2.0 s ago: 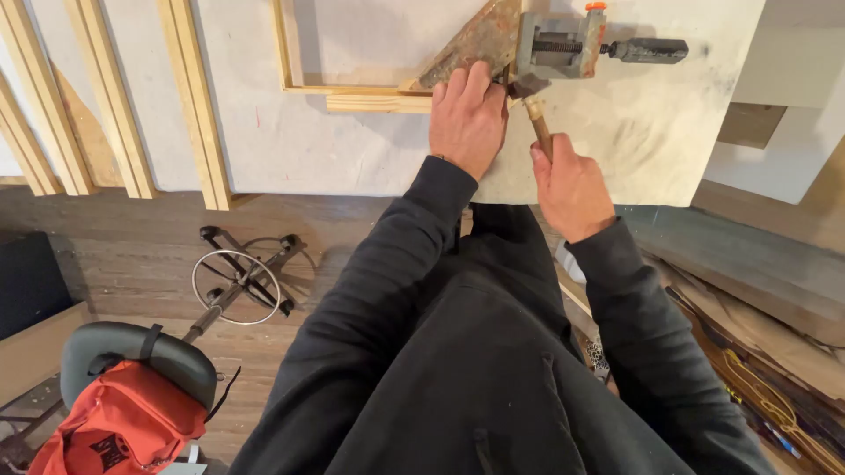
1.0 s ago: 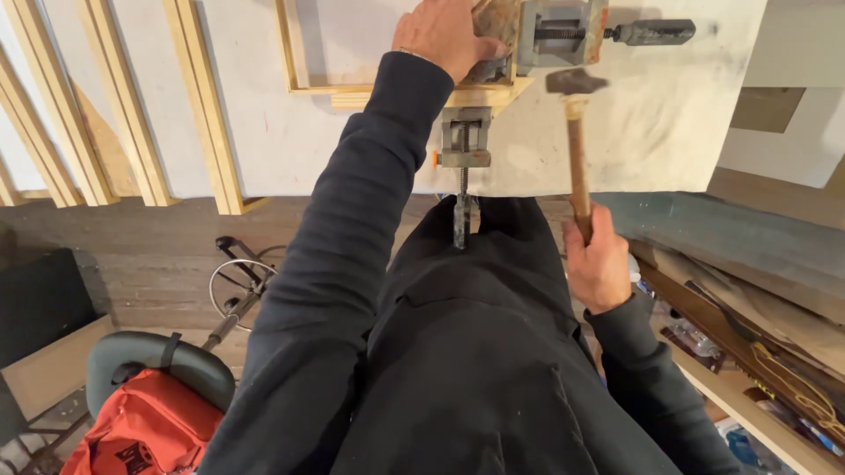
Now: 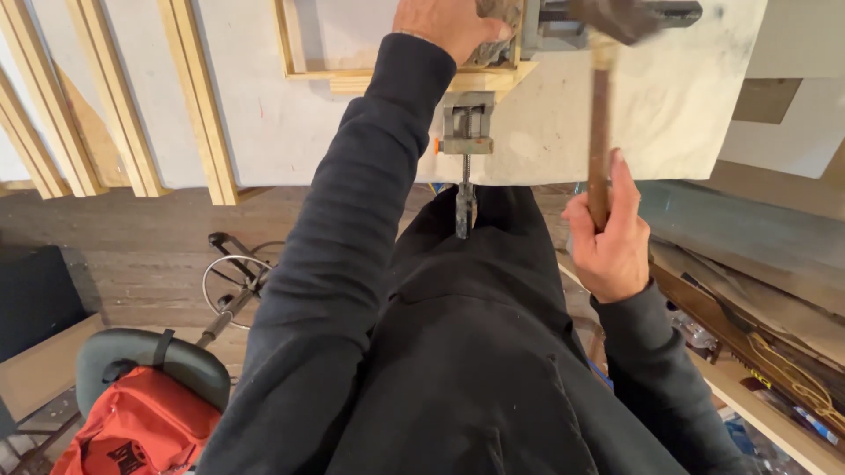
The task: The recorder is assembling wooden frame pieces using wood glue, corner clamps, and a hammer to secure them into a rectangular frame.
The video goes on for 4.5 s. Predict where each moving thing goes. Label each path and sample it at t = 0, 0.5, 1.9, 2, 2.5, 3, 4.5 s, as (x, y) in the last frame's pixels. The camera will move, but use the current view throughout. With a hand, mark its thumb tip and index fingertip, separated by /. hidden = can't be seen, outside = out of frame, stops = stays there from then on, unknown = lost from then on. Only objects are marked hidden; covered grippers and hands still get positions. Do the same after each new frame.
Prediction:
wooden-handled hammer: (601, 121) (588, 127) (767, 85) (801, 25) outside outside outside
rectangular wooden frame: (396, 18) (396, 18) (396, 18) (396, 18) (396, 18) (441, 8) (449, 25)
gray metal corner clamp: (510, 69) (510, 69) (510, 69) (510, 69) (542, 53) (517, 117) (489, 145)
mottled triangular block: (491, 29) (489, 23) (520, 20) (520, 20) (520, 20) (508, 80) (484, 89)
loose wooden spacer strip: (446, 82) (446, 82) (446, 82) (446, 82) (446, 82) (431, 103) (395, 97)
left hand: (507, 29)/(475, 8) (505, 23)/(472, 7) (476, 60)/(454, 53) (458, 121)/(441, 130) (475, 207)/(453, 211) (431, 227)/(411, 238) (350, 207)/(368, 234)
right hand: (574, 203)/(613, 157) (582, 216)/(604, 177) (691, 176)/(729, 142) (718, 129)/(756, 92) outside (611, 146)/(615, 121) (605, 201)/(608, 196)

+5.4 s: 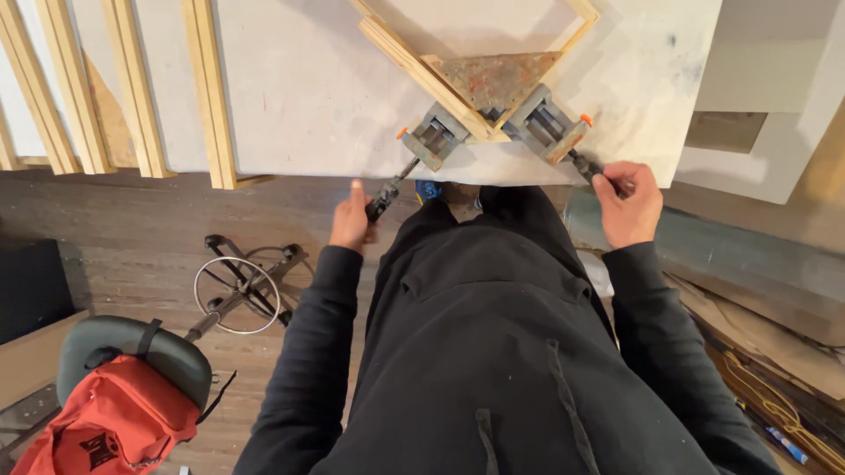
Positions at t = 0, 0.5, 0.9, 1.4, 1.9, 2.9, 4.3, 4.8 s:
rectangular wooden frame: (473, 32) (473, 32) (473, 32) (473, 32) (473, 32) outside (599, 36) (607, 44)
gray metal corner clamp: (491, 125) (487, 122) (491, 107) (486, 85) (537, 78) stops
mottled triangular block: (491, 79) (491, 79) (491, 79) (530, 26) (624, 34) outside stops
left hand: (354, 184)/(365, 203) (469, 146)/(424, 104) (463, 141)/(428, 114) (459, 143)/(426, 116) (328, 84)/(294, 60) (460, 127)/(443, 72) outside (533, 10)/outside
right hand: (597, 177)/(612, 173) (506, 136)/(542, 89) (514, 134)/(549, 82) (534, 79)/(560, 9) (600, 91)/(645, 32) (510, 108)/(520, 48) outside outside

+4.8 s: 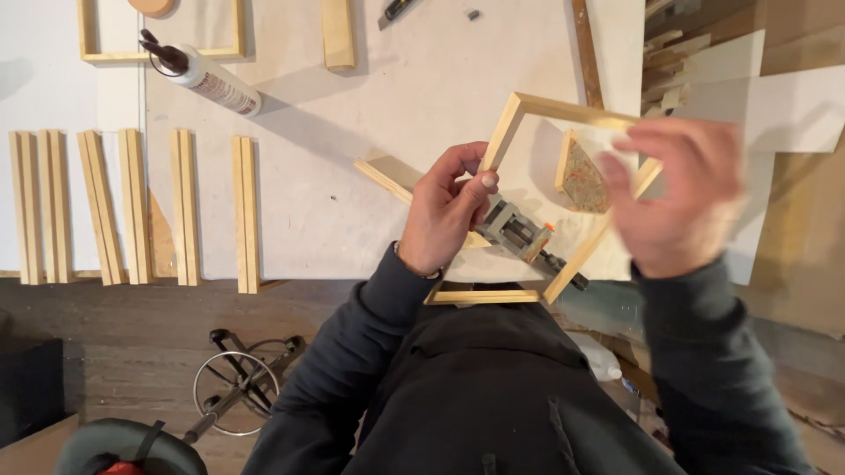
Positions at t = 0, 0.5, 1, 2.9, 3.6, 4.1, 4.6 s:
rectangular wooden frame: (544, 205) (572, 214) (566, 215) (407, 222) (244, 252) (246, 215) (300, 194)
gray metal corner clamp: (499, 224) (499, 224) (499, 224) (499, 224) (465, 230) (472, 224) (472, 224)
left hand: (492, 176)/(497, 153) (503, 184)/(509, 163) (503, 184)/(508, 163) (252, 230)/(249, 225) (58, 399)/(88, 372) (36, 319)/(56, 303) (48, 215)/(98, 184)
right hand: (627, 139)/(638, 147) (550, 127)/(560, 111) (549, 125)/(552, 110) (777, 238)/(754, 235) (470, 268)/(461, 238) (483, 289)/(489, 283) (473, 260)/(414, 275)

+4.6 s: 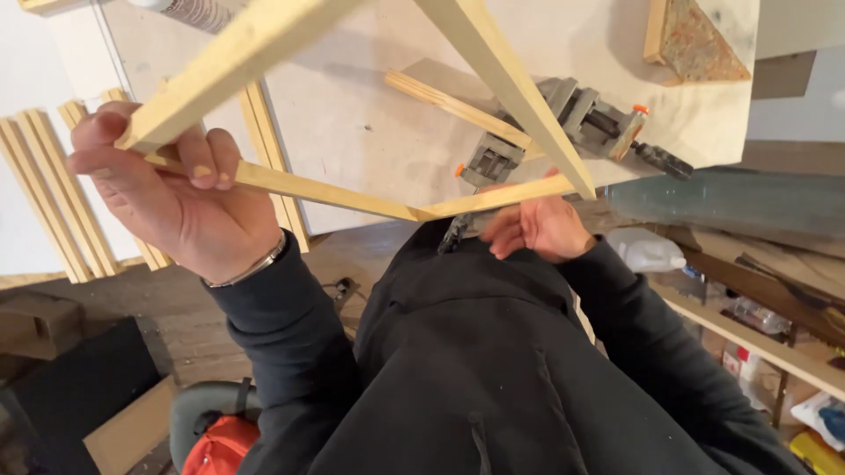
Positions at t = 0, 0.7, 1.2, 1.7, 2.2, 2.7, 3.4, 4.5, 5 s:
rectangular wooden frame: (363, 112) (424, 166) (496, 39) (486, 37) (491, 23) (484, 31) (456, 47) (446, 50) (442, 51)
mottled triangular block: (693, 45) (693, 45) (693, 45) (693, 45) (693, 45) (693, 45) (693, 45) (693, 45) (662, 30)
loose wooden spacer strip: (459, 111) (459, 111) (459, 111) (459, 111) (467, 106) (457, 104) (459, 126) (457, 133) (482, 128)
left hand: (87, 182)/(131, 134) (257, 98)/(293, 69) outside outside (464, 130)/(489, 78) (471, 116)/(491, 111) (479, 131)/(494, 113) (479, 137)/(496, 109) (497, 156)/(510, 102)
right hand: (551, 167)/(482, 196) (657, 156)/(563, 157) (654, 76)/(622, 62) (599, 64)/(596, 56) (569, 113)/(597, 68) (574, 131)/(579, 69) (576, 93)/(556, 38) (643, 44)/(652, 1) unknown

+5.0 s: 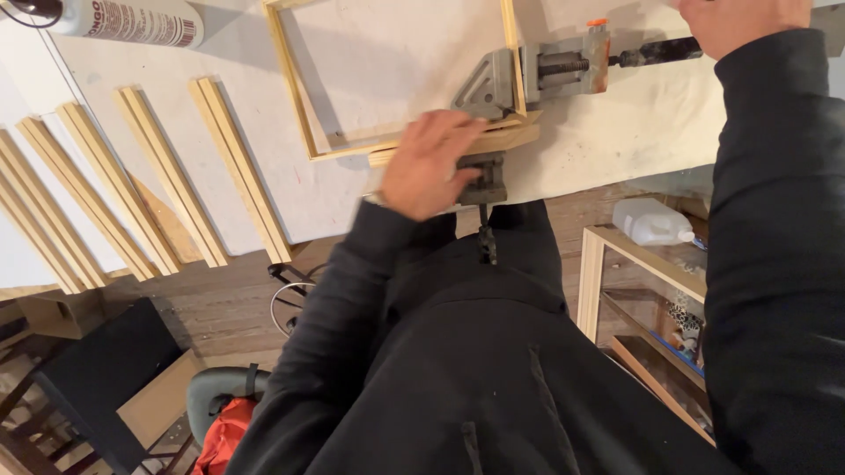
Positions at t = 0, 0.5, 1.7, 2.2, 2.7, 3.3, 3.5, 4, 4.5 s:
rectangular wooden frame: (403, 66) (398, 55) (399, 58) (402, 47) (400, 49) (405, 51) (399, 56) (399, 66) (399, 66)
mottled triangular block: (653, 34) (615, 19) (481, 78) (489, 65) (479, 78) (462, 91) (456, 97) (453, 106) (449, 112)
loose wooden spacer strip: (456, 145) (431, 145) (460, 136) (460, 136) (460, 136) (428, 138) (426, 142) (425, 145) (445, 143)
left hand: (473, 176)/(482, 120) (344, 149)/(362, 136) (462, 112)/(475, 25) (462, 103)/(476, 25) (455, 88)/(450, 31) (368, 143)/(390, 121) (369, 147)/(387, 123) (362, 179)/(338, 138) (398, 178)/(389, 146)

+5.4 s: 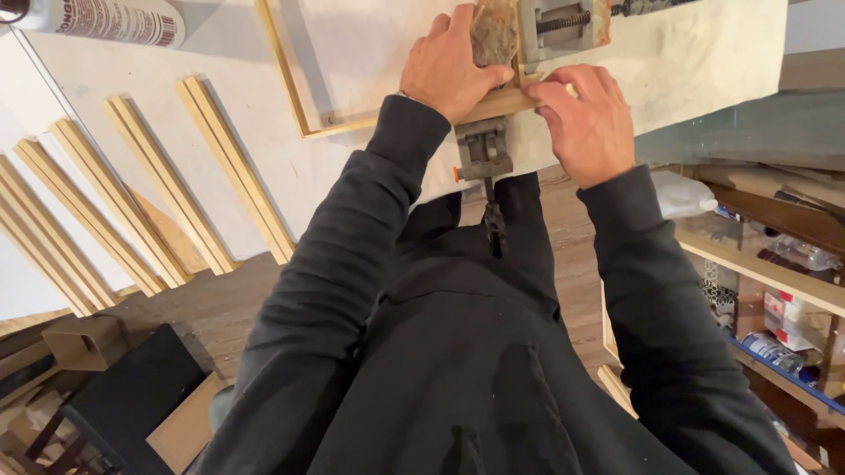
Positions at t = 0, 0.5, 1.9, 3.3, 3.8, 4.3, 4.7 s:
gray metal corner clamp: (515, 90) (515, 90) (515, 90) (515, 90) (515, 90) (528, 77) (524, 83)
left hand: (504, 72)/(471, 7) (504, 84)/outside (506, 91)/(500, 7) (514, 116)/(505, 2) unknown
right hand: (542, 110)/(535, 88) (486, 174)/(497, 124) (515, 211)/(492, 235) (519, 195)/(526, 183) outside outside outside

